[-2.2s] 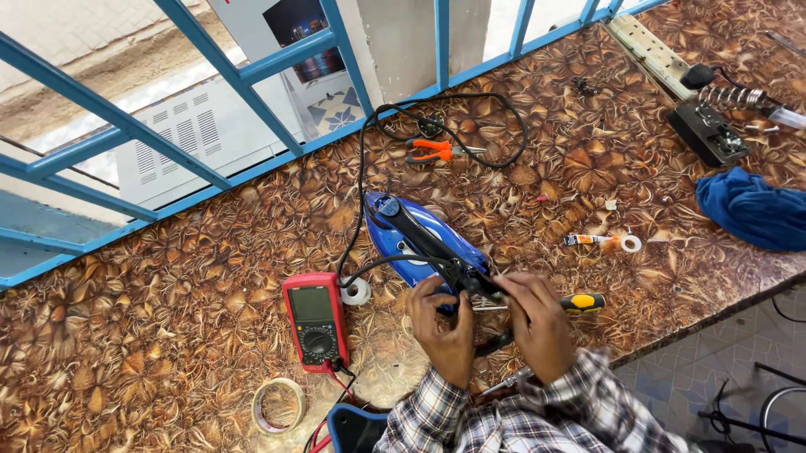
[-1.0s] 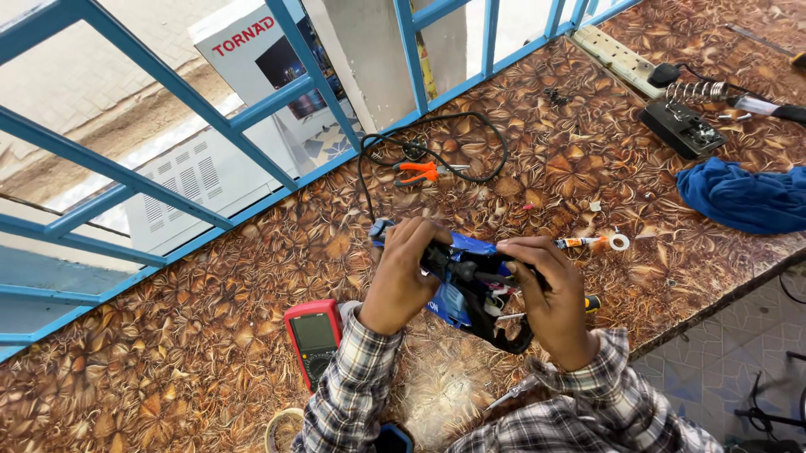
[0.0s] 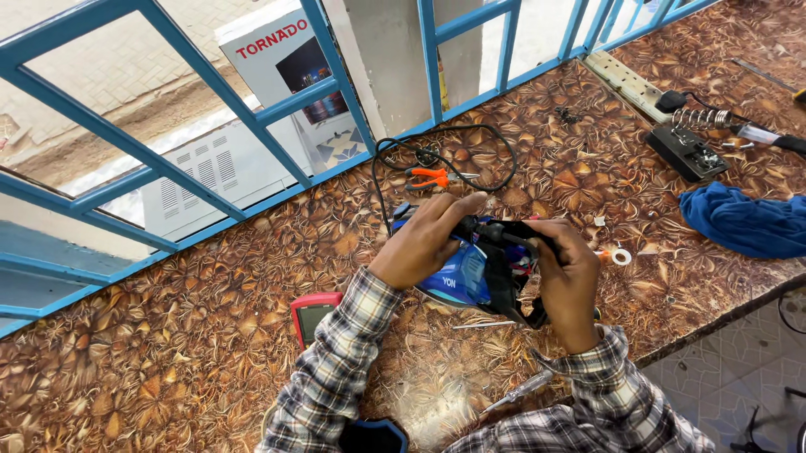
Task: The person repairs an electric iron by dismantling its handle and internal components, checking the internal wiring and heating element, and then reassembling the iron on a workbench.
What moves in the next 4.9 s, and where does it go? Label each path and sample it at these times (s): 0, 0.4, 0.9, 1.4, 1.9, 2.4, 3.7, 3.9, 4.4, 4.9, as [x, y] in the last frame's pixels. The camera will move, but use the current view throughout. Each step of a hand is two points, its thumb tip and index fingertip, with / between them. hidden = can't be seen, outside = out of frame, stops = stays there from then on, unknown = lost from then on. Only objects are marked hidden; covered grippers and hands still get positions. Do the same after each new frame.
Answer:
blue and black electric iron: [469, 262] [468, 261] [477, 262] [467, 253] [468, 250] [468, 259] [445, 259] [446, 255] [451, 256] [454, 254]
left hand: [456, 241]/[486, 194] [465, 235]/[479, 197] [469, 237]/[476, 179] [465, 224]/[462, 179] [460, 217]/[454, 176] [458, 227]/[451, 189] [476, 254]/[491, 241] [484, 258]/[491, 243] [491, 252]/[497, 246] [499, 261]/[500, 242]
right hand: [534, 237]/[529, 223] [531, 237]/[527, 221] [537, 222]/[525, 198] [529, 213]/[512, 189] [534, 190]/[512, 179] [558, 212]/[536, 211] [499, 283]/[510, 239] [502, 281]/[509, 238] [524, 269]/[518, 255] [528, 257]/[513, 260]

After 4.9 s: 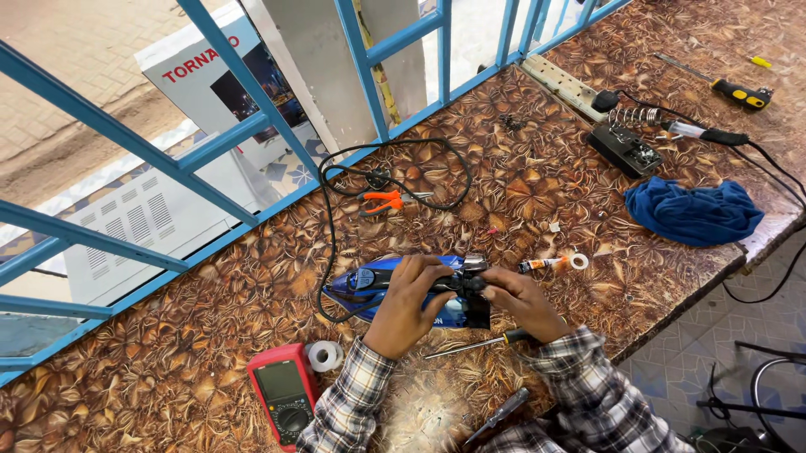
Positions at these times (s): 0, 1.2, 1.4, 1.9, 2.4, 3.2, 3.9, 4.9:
left hand: [454, 293]/[453, 274] [442, 281]/[443, 272] [448, 290]/[451, 272] [451, 287]/[456, 275] [447, 284]/[457, 272] [446, 288]/[450, 276] stops
right hand: [484, 282]/[470, 285] [467, 290]/[464, 283] [466, 287]/[462, 281] [463, 285]/[459, 283] [465, 284]/[461, 291] [495, 319]/[498, 313] [485, 321]/[487, 317] [467, 309]/[470, 266]

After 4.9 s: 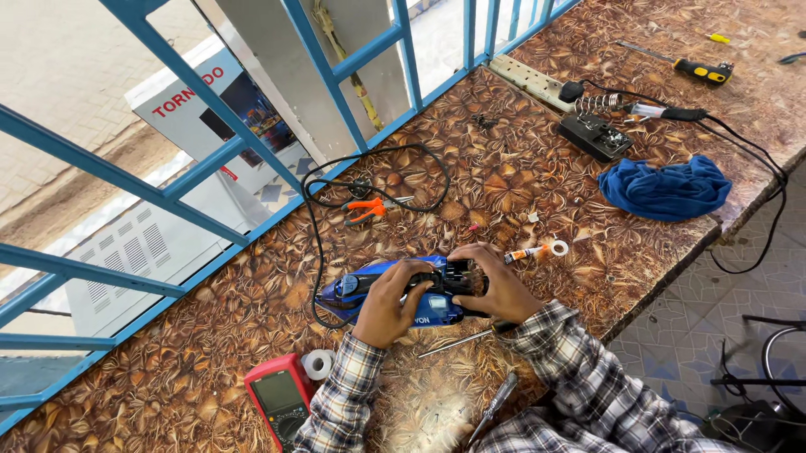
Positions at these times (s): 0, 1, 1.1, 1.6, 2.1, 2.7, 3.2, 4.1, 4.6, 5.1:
blue and black electric iron: [403, 291] [422, 304] [422, 306] [423, 304] [429, 302] [420, 305] [406, 321] [416, 318] [395, 306] [396, 306]
left hand: [431, 283]/[432, 270] [437, 319]/[420, 291] [441, 321]/[424, 293] [432, 321]/[410, 290] [422, 320]/[398, 280] [405, 314]/[371, 284] [390, 319]/[363, 295] [380, 318]/[364, 285] [357, 302]/[344, 280] [359, 286]/[345, 267]
right hand: [453, 302]/[452, 260] [469, 322]/[451, 274] [473, 324]/[452, 274] [465, 339]/[455, 259] [445, 332]/[429, 245] [424, 337]/[390, 245] [414, 338]/[363, 259] [414, 332]/[348, 252] [376, 315]/[329, 259] [365, 296]/[334, 255]

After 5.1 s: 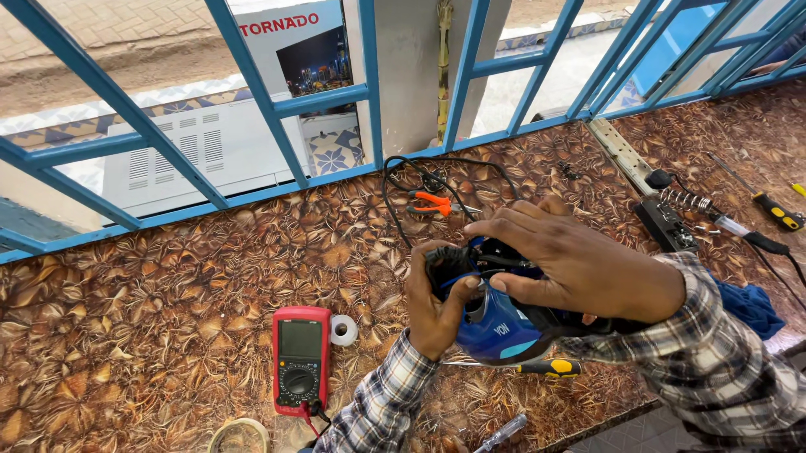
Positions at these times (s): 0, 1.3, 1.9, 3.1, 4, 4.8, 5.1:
blue and black electric iron: [506, 307] [502, 353] [516, 350] [541, 348] stops
left hand: [472, 274]/[452, 250] [484, 322]/[499, 265] [498, 307]/[507, 250] [513, 305]/[501, 235] [521, 304]/[508, 246] [512, 305]/[493, 253] [517, 303]/[498, 251]
right hand: [496, 286]/[462, 234] [578, 415]/[539, 338] [569, 388]/[536, 321] [587, 300]/[543, 287] [578, 294]/[534, 300] [579, 300]/[533, 289] [578, 319]/[532, 292]

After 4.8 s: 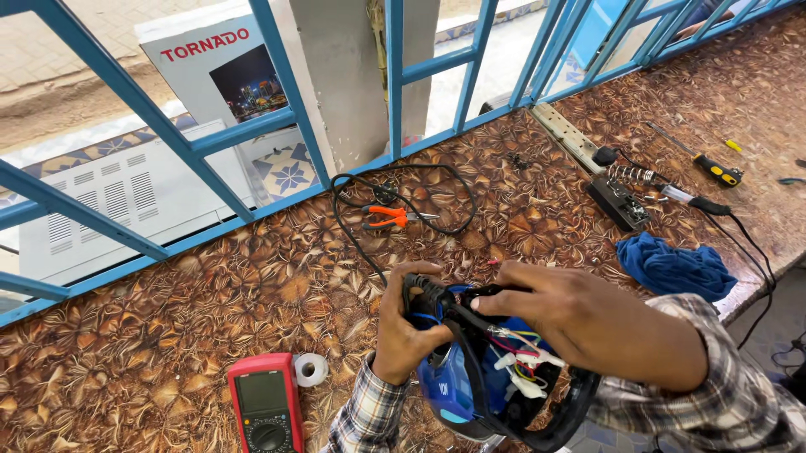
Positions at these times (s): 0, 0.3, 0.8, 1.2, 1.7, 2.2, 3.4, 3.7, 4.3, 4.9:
blue and black electric iron: [491, 365] [492, 365] [486, 358] [492, 361] [490, 362] [474, 339] [467, 328] [465, 320] [460, 316] [432, 298]
left hand: [465, 323]/[438, 271] [469, 321]/[443, 269] [457, 315]/[434, 251] [457, 347]/[443, 250] [473, 343]/[440, 261] [481, 318]/[434, 256] [451, 301]/[412, 236] [456, 284]/[414, 218] [451, 279]/[410, 219] [470, 271]/[462, 213]
right hand: [527, 311]/[481, 306] [530, 329]/[482, 308] [524, 326]/[477, 302] [536, 321]/[491, 302] [559, 337]/[522, 300] [502, 341]/[483, 260] [496, 294]/[485, 228] [491, 269]/[472, 237] [474, 265]/[451, 230] [497, 263]/[478, 231]

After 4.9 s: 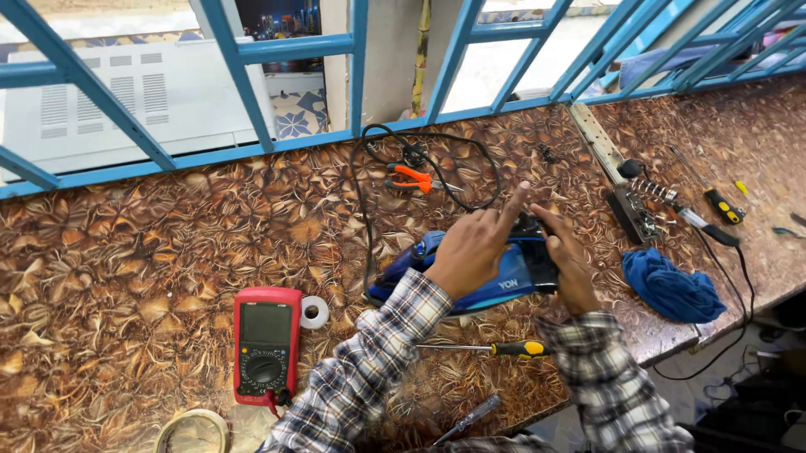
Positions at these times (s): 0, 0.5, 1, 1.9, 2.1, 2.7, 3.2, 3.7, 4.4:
blue and black electric iron: [469, 267] [460, 264] [463, 261] [491, 325] [492, 333] [494, 341] [487, 341] [480, 341] [471, 309]
left hand: [510, 249]/[524, 187] [496, 250]/[522, 199] [470, 269]/[455, 243] [509, 355]/[497, 293] [527, 359]/[515, 275] [535, 370]/[520, 285] [518, 370]/[515, 285] [516, 366]/[514, 282] [488, 302]/[484, 271]
right hand: [548, 244]/[529, 210] [543, 239]/[528, 208] [544, 231]/[526, 225] [589, 291]/[546, 265] [592, 295]/[549, 278] [572, 305]/[548, 286] [571, 303]/[539, 279] [563, 297]/[538, 272] [542, 268]/[521, 253]

